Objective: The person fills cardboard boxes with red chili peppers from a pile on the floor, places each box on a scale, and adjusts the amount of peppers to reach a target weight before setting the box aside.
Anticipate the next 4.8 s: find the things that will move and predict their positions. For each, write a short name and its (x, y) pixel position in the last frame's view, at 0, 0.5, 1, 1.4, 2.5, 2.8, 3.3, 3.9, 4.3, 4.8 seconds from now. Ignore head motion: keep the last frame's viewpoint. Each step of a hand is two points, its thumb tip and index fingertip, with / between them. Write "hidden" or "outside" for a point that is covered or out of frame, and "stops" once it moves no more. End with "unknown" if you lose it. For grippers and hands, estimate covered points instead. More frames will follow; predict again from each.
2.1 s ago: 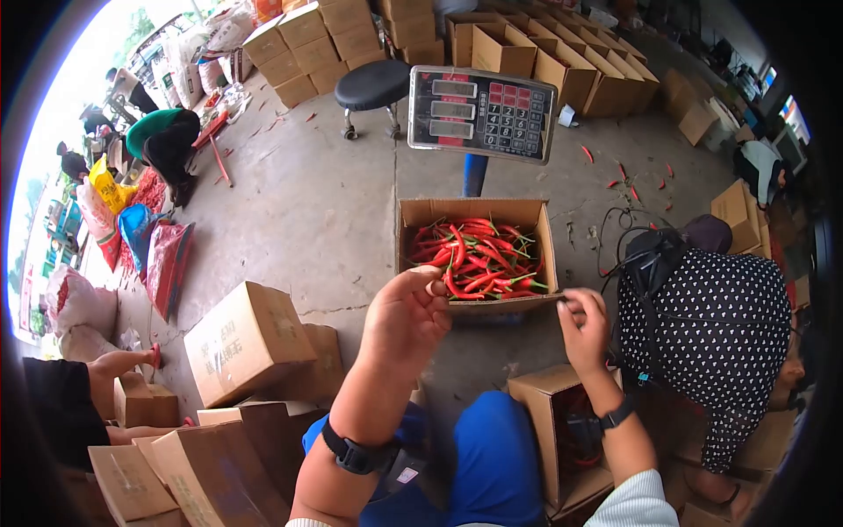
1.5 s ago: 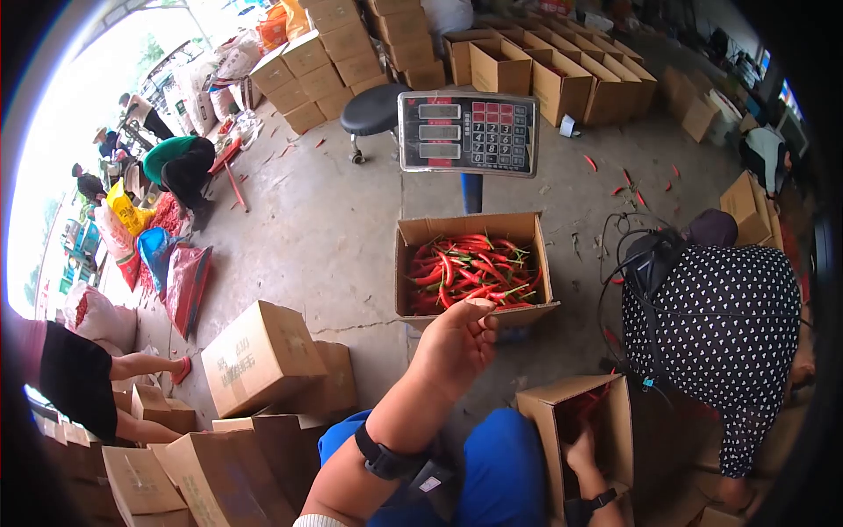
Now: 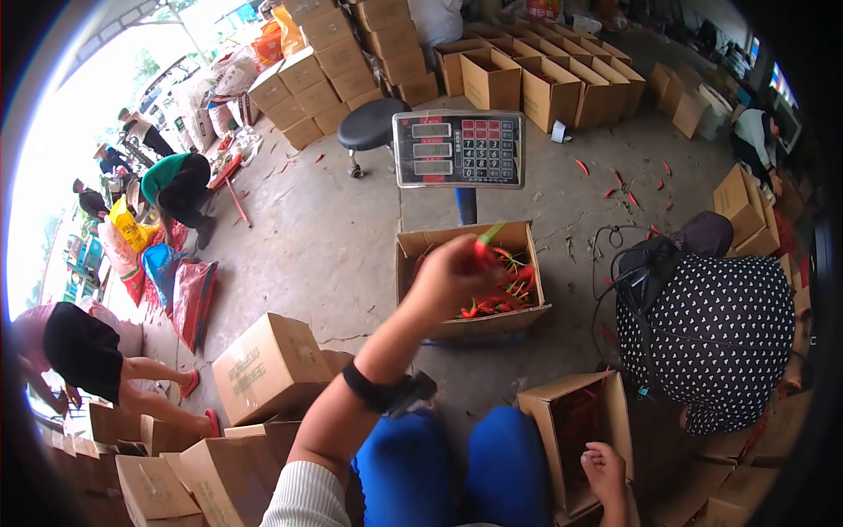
small bunch of red chilies: (483, 252) (589, 388) hidden hidden hidden hidden hidden hidden hidden hidden
small bunch of red chilies: hidden hidden hidden hidden hidden (443, 311) (504, 326) hidden hidden hidden
small bunch of red chilies: hidden hidden hidden hidden hidden hidden hidden hidden (480, 268) (506, 260)
left hand: (497, 277)/(490, 260) (592, 406)/(590, 394) (465, 314)/(462, 299) (446, 268)/(439, 265) (477, 370)/(474, 356) (443, 334)/(449, 308) (493, 340)/(494, 330) (420, 265)/(409, 271) (387, 285)/(385, 295) (372, 293)/(373, 299)
right hand: (584, 459)/(589, 446) (600, 472)/(601, 464) (592, 472)/(594, 464) (590, 478)/(593, 468) (582, 500)/(587, 488) (545, 479)/(553, 463) (559, 449)/(564, 435) (577, 372)/(586, 350) (481, 275)/(484, 253) (519, 268)/(525, 254)

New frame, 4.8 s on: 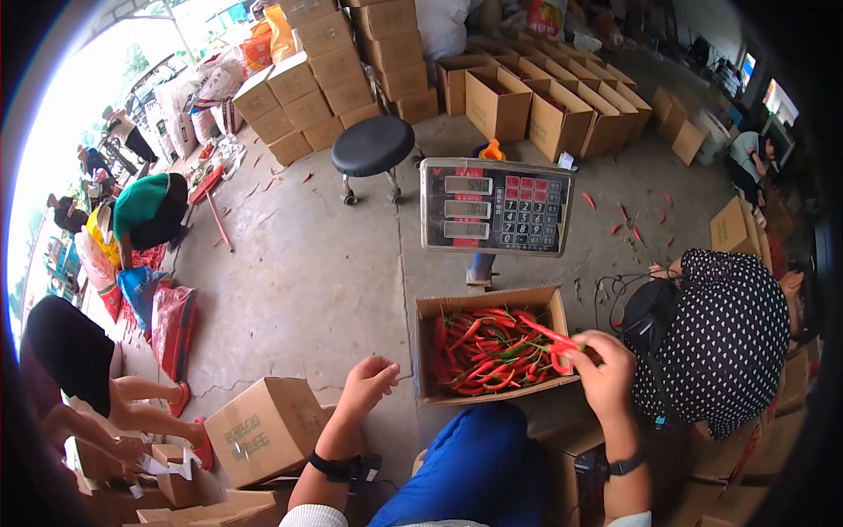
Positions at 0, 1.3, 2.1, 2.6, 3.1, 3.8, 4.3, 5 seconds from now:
open cardboard box of red chilies: (494, 345) (418, 331) (326, 318) stops
open cardboard box of red chilies: (580, 474) (580, 474) (580, 474) (592, 477) (596, 417) (507, 337) (460, 340) (492, 341)
left hand: (396, 366)/(395, 371) (332, 317)/(328, 321) (286, 300)/(280, 300) (594, 448)/(585, 440) (615, 402)/(598, 392) (438, 336)/(435, 343) (421, 353)/(395, 356) (505, 386)/(505, 375)
right hand: (572, 356)/(579, 341) (494, 368)/(499, 382) (633, 444)/(635, 439) outside (614, 497)/(610, 511) (593, 368)/(580, 356) (558, 468)/(569, 465) (522, 454)/(523, 456)

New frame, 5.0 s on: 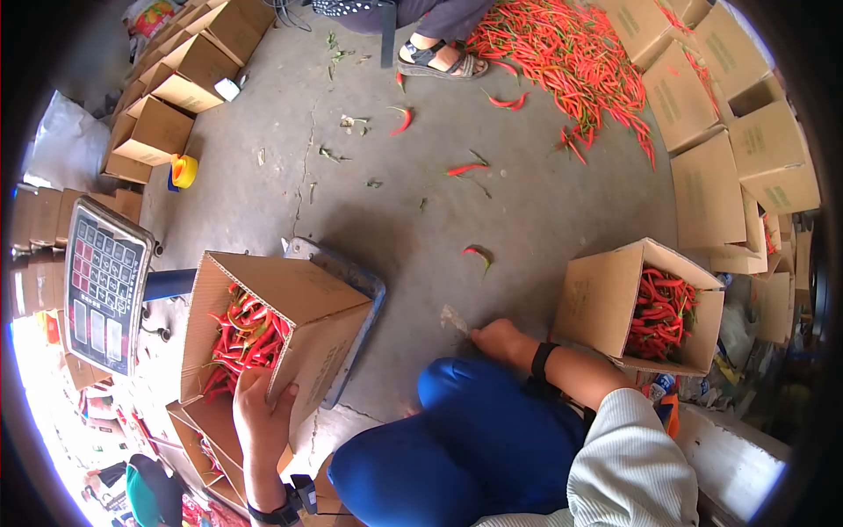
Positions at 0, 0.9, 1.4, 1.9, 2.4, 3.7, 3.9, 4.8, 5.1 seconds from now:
few red chilies with green stems: (465, 167) (453, 167) (461, 245) (403, 147) (165, 244) hidden hidden hidden hidden
left hand: (291, 391)/(279, 381) (290, 379)/(269, 362) (295, 374)/(260, 375) (289, 361)/(261, 371) (290, 373)/(268, 385) (120, 475)/(122, 472) (131, 485)/(136, 481) (395, 289)/(393, 292) (631, 252)/(618, 247)
right hand: (476, 340)/(482, 337) (459, 167)/(460, 157) (467, 238)/(473, 232) (412, 136)/(411, 135) (175, 241)/(152, 229) outside outside (717, 336)/(718, 323) (692, 343)/(693, 338)

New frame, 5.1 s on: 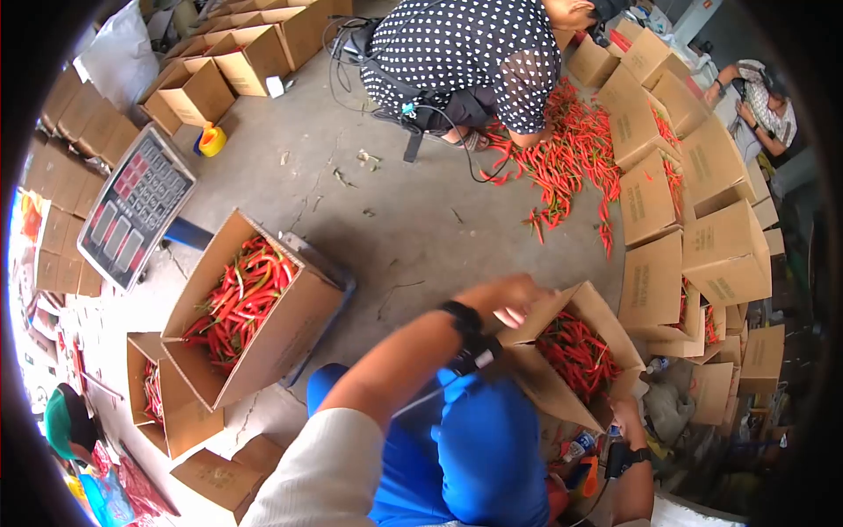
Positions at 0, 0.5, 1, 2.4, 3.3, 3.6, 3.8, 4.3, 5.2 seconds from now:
open cardboard box of red chilies: (570, 354) (519, 290) (456, 280) (408, 323) stops
large handful of red chilies: hidden hidden hidden (473, 289) (423, 222) (164, 282) (203, 317) hidden hidden
left hand: (547, 302)/(541, 300) (440, 296)/(430, 303) (478, 293)/(470, 254) (459, 303)/(460, 287) (399, 264)/(395, 188) (173, 313)/(151, 259) (204, 333)/(184, 296) (213, 340)/(214, 321) (407, 229)/(405, 217)
right hand: (606, 399)/(609, 396) (593, 314)/(591, 311) (529, 261)/(521, 232) (482, 313)/(475, 277) (442, 250)/(417, 191) (189, 295)/(163, 254) (227, 322)/(192, 294) (256, 279)/(247, 266) (489, 319)/(472, 284)

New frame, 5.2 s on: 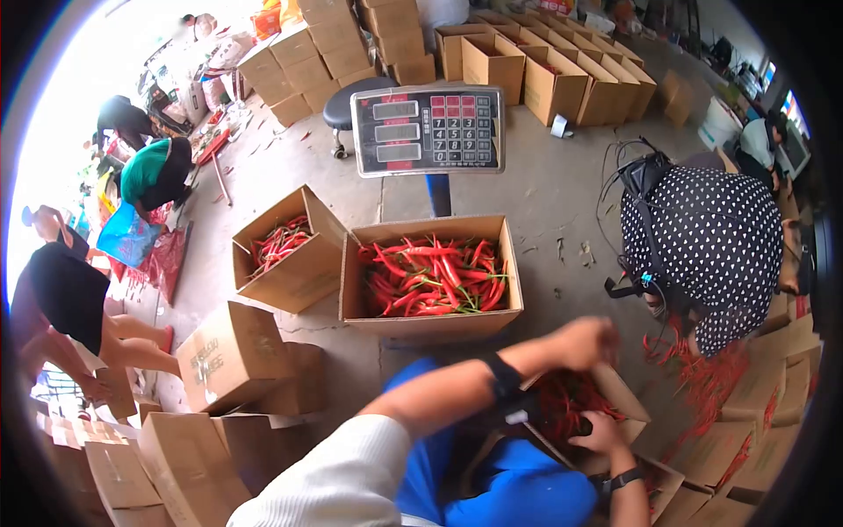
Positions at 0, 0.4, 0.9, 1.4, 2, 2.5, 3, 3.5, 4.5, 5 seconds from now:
handful of red chilies: hidden hidden (420, 265) (429, 260) (588, 398) hidden hidden hidden hidden hidden
handful of red chilies: hidden hidden hidden hidden hidden (418, 267) (424, 264) (617, 380) hidden hidden
handful of red chilies: hidden hidden hidden hidden hidden hidden hidden hidden (424, 274) (423, 255)
left hand: (605, 357)/(607, 346) (412, 298)/(422, 254) (401, 296)/(409, 269) (407, 275)/(415, 254) (417, 280)/(417, 266) (409, 287)/(402, 253) (403, 267)/(407, 259) (596, 368)/(605, 361) (408, 299)/(406, 278) (403, 263)/(409, 239)
right hand: (568, 444)/(580, 412) (592, 349)/(601, 338) (444, 277)/(438, 252) (427, 273)/(436, 250) (598, 404)/(603, 389) (437, 294)/(438, 258) (444, 277)/(440, 262) (624, 396)/(632, 373) (443, 298)/(443, 275) (446, 267)/(448, 256)

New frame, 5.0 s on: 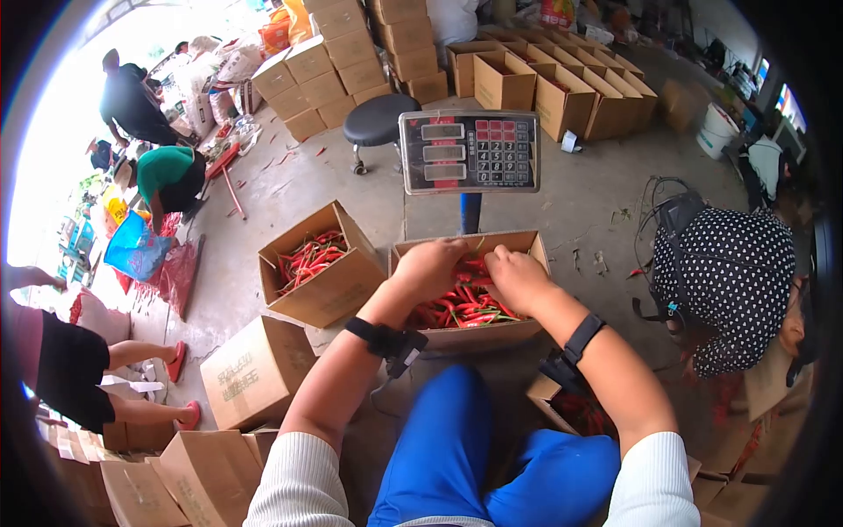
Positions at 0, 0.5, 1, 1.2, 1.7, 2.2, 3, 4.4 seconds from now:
handful of red chilies: (474, 267) (594, 307) (603, 399) hidden hidden hidden hidden hidden
handful of red chilies: hidden hidden hidden hidden (474, 281) (486, 294) hidden (639, 362)
left hand: (457, 276)/(462, 253) (563, 312)/(573, 292) (595, 377)/(603, 361) (506, 283)/(509, 259) (451, 293)/(454, 278) (490, 309)/(486, 289) (464, 316)/(475, 294) (588, 345)/(599, 316)
right hand: (495, 279)/(496, 268) (608, 322)/(610, 298) (614, 411)/(621, 388) (618, 367)/(621, 352) (497, 289)/(489, 273) (503, 295)/(503, 291) (550, 316)/(547, 301) (648, 365)/(650, 357)

